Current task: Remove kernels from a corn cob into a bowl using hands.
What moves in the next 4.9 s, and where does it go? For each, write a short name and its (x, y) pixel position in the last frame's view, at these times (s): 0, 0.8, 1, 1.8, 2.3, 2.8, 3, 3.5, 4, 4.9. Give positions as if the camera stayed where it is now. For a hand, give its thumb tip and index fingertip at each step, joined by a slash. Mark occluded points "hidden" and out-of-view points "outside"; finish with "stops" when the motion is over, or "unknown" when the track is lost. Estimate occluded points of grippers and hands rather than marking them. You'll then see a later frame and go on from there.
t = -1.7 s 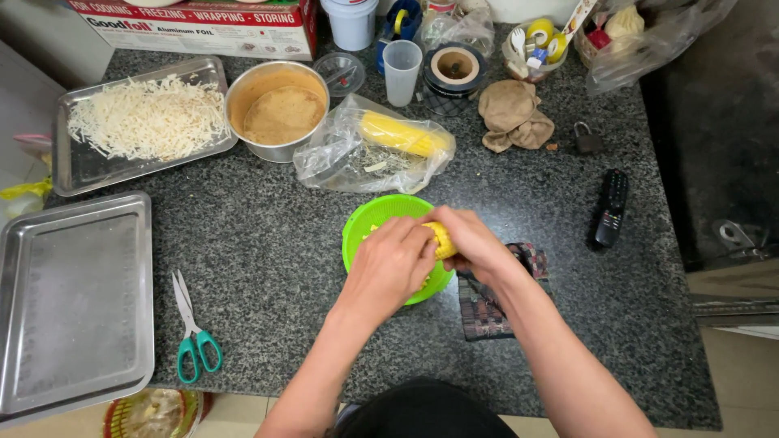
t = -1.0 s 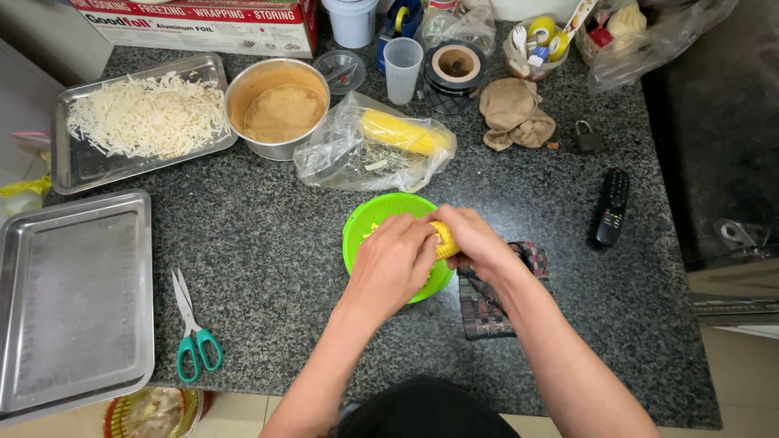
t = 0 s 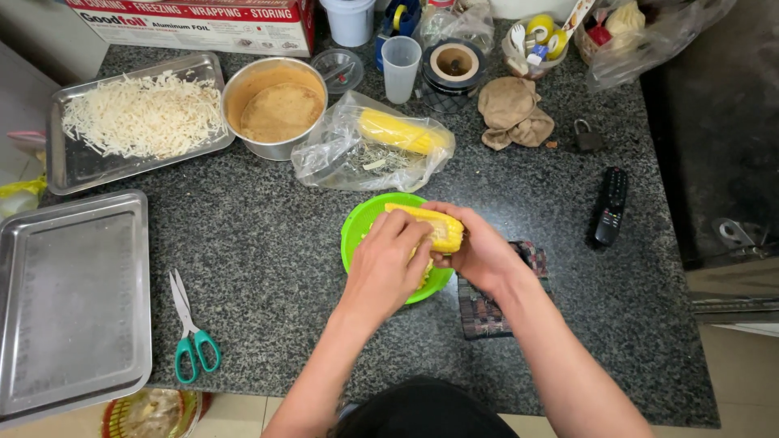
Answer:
partly shelled yellow corn cob: (426, 226) (418, 223) (416, 224) (427, 240) (430, 250) (418, 222) (417, 223) (418, 225) (417, 223) (424, 204)
left hand: (429, 243)/(428, 237) (438, 239)/(431, 238) (433, 239)/(426, 231) (427, 254)/(433, 239) (424, 258)/(428, 251) (439, 242)/(430, 236) (441, 242)/(429, 234) (435, 239)/(430, 231) (435, 232)/(429, 230) (414, 244)/(411, 241)
right hand: (447, 205)/(423, 201) (438, 210)/(416, 202) (435, 210)/(411, 202) (433, 218)/(415, 216) (427, 224)/(408, 226) (439, 205)/(414, 202) (440, 205)/(415, 200) (440, 206)/(411, 202) (439, 204)/(411, 200) (449, 196)/(432, 180)

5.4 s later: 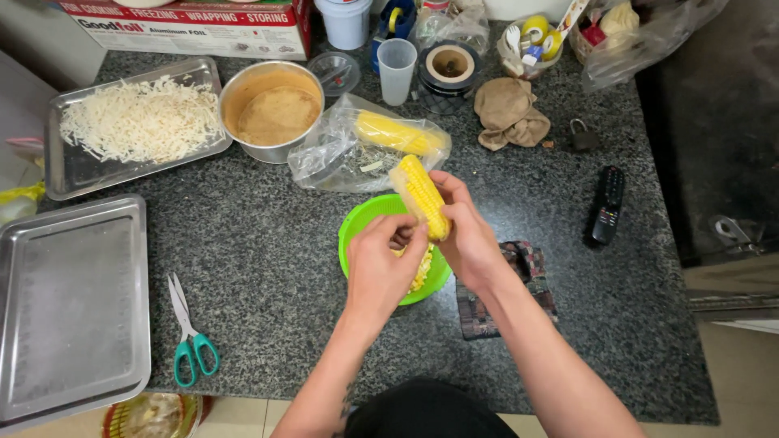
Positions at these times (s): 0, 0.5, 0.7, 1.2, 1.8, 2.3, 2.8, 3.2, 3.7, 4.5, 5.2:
partly shelled yellow corn cob: (420, 197) (425, 196) (431, 195) (420, 197) (419, 203) (420, 217) (422, 229) (423, 231) (422, 231) (419, 225) (415, 229)
left hand: (423, 232)/(417, 227) (421, 235)/(422, 229) (409, 242)/(410, 241) (418, 234)/(413, 227) (404, 232)/(401, 230) (426, 231)/(425, 226) (440, 231)/(437, 227) (431, 232)/(434, 228) (428, 241)/(426, 244) (427, 236)/(430, 230) (422, 238)/(427, 228)
right hand: (443, 209)/(433, 173) (449, 208)/(440, 171) (451, 207)/(445, 172) (439, 217)/(434, 173) (443, 198)/(426, 177) (447, 187)/(419, 190) (429, 202)/(412, 207) (427, 207)/(410, 212) (430, 205)/(414, 213) (437, 208)/(416, 203) (429, 216)/(407, 208)

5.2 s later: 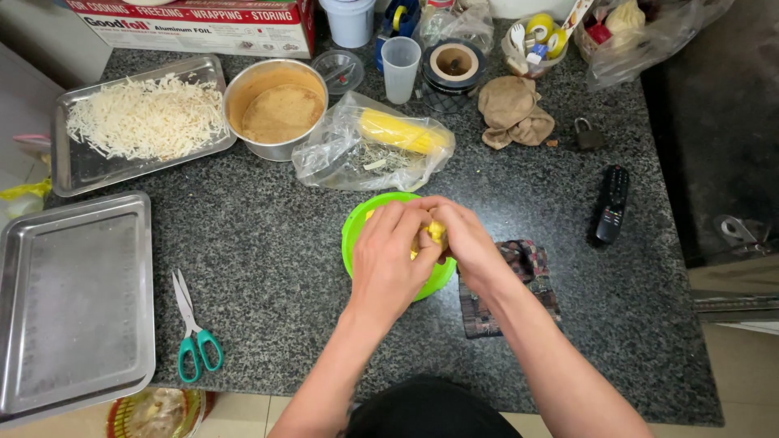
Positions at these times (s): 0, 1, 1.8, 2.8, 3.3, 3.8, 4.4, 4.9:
partly shelled yellow corn cob: (416, 227) (418, 226) (416, 231) (422, 239) (426, 240) (426, 233) stops
left hand: (424, 236)/(428, 226) (418, 247)/(413, 238) (430, 236)/(426, 228) (418, 252)/(421, 233) (423, 257)/(419, 247) (429, 234)/(427, 233) (429, 244)/(424, 236) (432, 242)/(425, 232)
right hand: (430, 214)/(408, 207) (440, 202)/(419, 203) (427, 206)/(410, 204) (429, 219)/(405, 213) (429, 216)/(409, 216) (427, 208)/(409, 214) (443, 198)/(424, 201) (430, 209)/(413, 209)

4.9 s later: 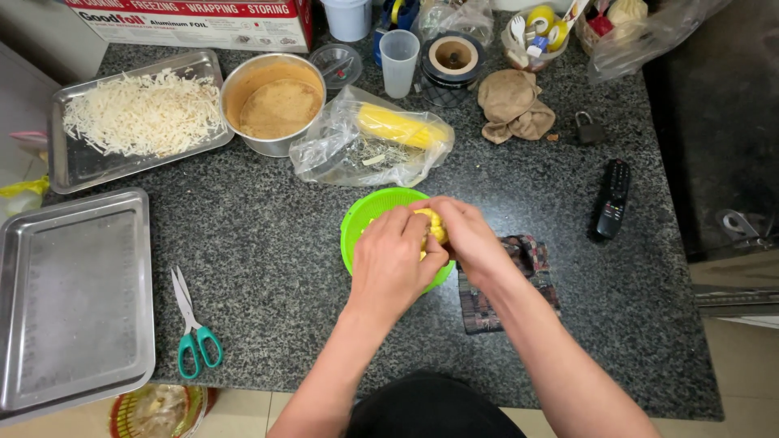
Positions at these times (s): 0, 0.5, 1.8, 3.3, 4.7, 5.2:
partly shelled yellow corn cob: (421, 225) (422, 228) (422, 224) (407, 224) (447, 197) (440, 199)
left hand: (432, 237)/(425, 227) (435, 243)/(431, 232) (434, 245)/(433, 231) (423, 239)/(415, 237) (409, 248)/(414, 239) (437, 243)/(436, 228)
right hand: (430, 204)/(413, 205) (434, 203)/(415, 209) (440, 201)/(419, 202) (432, 210)/(412, 204) (468, 196)/(446, 184) (457, 204)/(441, 172)

